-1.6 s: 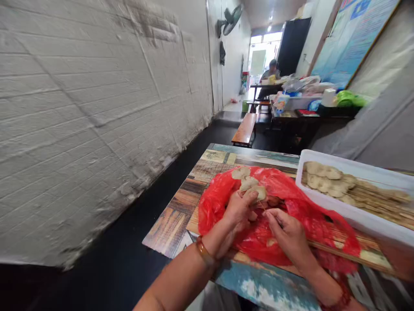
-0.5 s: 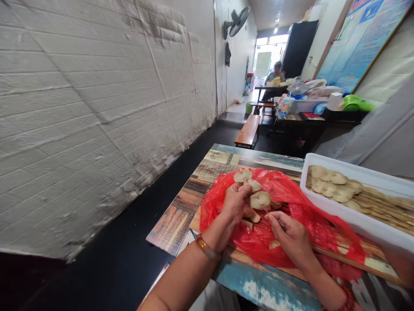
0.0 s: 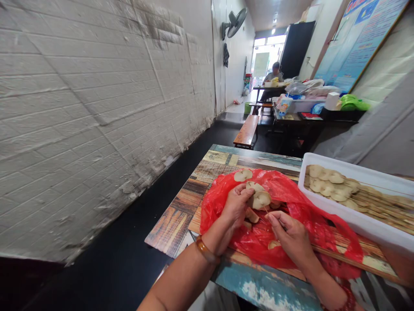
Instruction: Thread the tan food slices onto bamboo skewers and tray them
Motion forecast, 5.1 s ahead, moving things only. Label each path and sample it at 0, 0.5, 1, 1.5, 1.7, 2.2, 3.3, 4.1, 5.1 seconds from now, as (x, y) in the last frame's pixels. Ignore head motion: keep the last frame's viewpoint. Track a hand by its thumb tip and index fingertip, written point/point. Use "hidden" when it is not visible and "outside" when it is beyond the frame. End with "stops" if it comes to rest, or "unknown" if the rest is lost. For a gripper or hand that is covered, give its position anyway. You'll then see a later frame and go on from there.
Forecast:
bamboo skewer loaded with tan slices: (255, 189) (250, 194) (250, 194) (286, 173) (285, 173) (270, 180) (262, 203) stops
left hand: (256, 188)/(256, 189) (239, 178)/(241, 179) unknown
right hand: (270, 216)/(267, 222) (268, 219)/(264, 225) (268, 219)/(265, 225) (300, 204)/(291, 205) (299, 204)/(291, 207) (288, 208)/(281, 213) (285, 230)/(281, 232) (287, 232)/(281, 232) (288, 233)/(280, 230)

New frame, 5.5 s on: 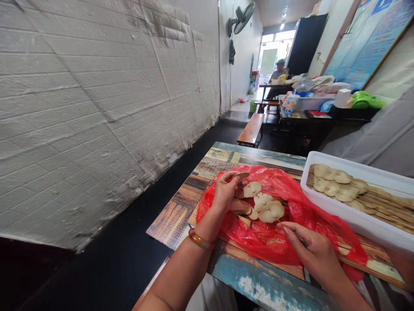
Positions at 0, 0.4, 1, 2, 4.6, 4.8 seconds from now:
left hand: (243, 176)/(242, 175) (244, 177)/(243, 176) (240, 178)/(239, 182) (239, 181)/(235, 185) unknown

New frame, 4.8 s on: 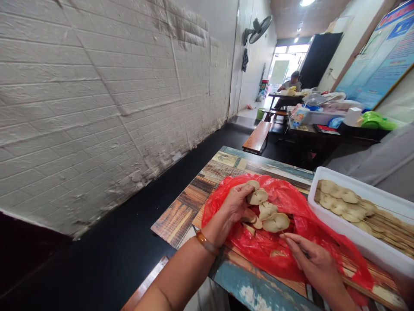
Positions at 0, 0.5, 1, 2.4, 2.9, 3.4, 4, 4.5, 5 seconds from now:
bamboo skewer loaded with tan slices: (267, 209) (265, 211) (270, 206) (268, 185) (262, 185) (261, 186) (256, 188) (255, 189) (251, 193)
tan food slice: (253, 185) (253, 188) (257, 183) (257, 166) (251, 167) (249, 169) (248, 172) (246, 171) (241, 174)
right hand: (288, 242)/(281, 238) (285, 243)/(280, 238) (288, 238)/(282, 234) (281, 216)/(273, 218) (273, 214)/(265, 216) (272, 215)/(264, 217) (268, 223)/(262, 226) (268, 223)/(263, 225) (266, 226)/(260, 227)

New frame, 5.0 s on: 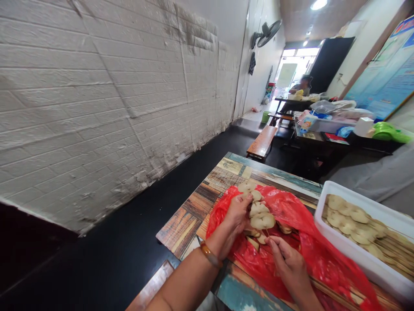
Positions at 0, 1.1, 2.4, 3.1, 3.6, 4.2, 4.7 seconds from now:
bamboo skewer loaded with tan slices: (257, 207) (256, 211) (266, 198) (257, 192) (296, 187) (356, 211) (354, 212)
tan food slice: (247, 186) (248, 190) (257, 179) (247, 175) (275, 170) (333, 197) (333, 196)
left hand: (255, 194)/(259, 198) (246, 189)/(248, 192) (269, 204)/(272, 206) (276, 209)/(274, 203) (281, 211)/(281, 203) (277, 209)/(278, 203) (276, 207)/(277, 202)
right hand: (272, 243)/(266, 242) (269, 246)/(264, 244) (282, 234)/(273, 235) (280, 229)/(272, 231) (353, 231)/(337, 225) (407, 238)/(400, 245) unknown

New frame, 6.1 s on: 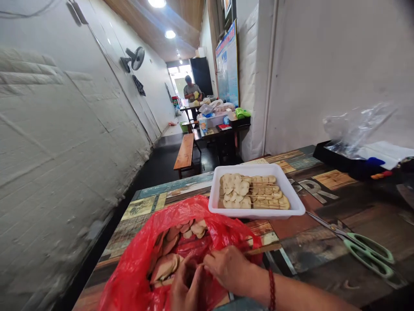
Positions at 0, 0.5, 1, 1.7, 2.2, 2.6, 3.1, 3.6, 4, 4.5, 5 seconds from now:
thin bamboo skewer: hidden hidden hidden hidden hidden outside (186, 272) (187, 273) (188, 269) (202, 255) (218, 277)
tan food slice: hidden hidden hidden hidden hidden hidden hidden hidden (170, 276) (168, 280) (191, 260)

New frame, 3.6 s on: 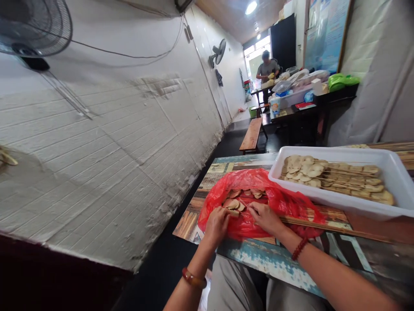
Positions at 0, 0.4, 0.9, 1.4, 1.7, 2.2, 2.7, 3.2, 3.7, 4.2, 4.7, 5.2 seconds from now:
thin bamboo skewer: (245, 205) (245, 202) (257, 198) (268, 212) (273, 217) (271, 222) (255, 206) stops
tan food slice: hidden (234, 203) (234, 199) (249, 195) (253, 192) (251, 195) (240, 188) stops
left hand: (229, 215)/(231, 217) (230, 211)/(234, 212) (234, 199)/(234, 202) (253, 198)/(250, 200) (250, 194)/(251, 194) (248, 193)/(250, 194) (240, 187)/(241, 188) (242, 189)/(243, 186) (242, 188)/(242, 185) (241, 188)/(241, 185) (243, 190)/(244, 188) (245, 190)/(245, 188)
right hand: (250, 208)/(248, 213) (250, 207)/(249, 213) (256, 197)/(253, 201) (253, 195)/(257, 199) (258, 189)/(263, 198) (256, 193)/(261, 201) (252, 204)/(249, 198) stops

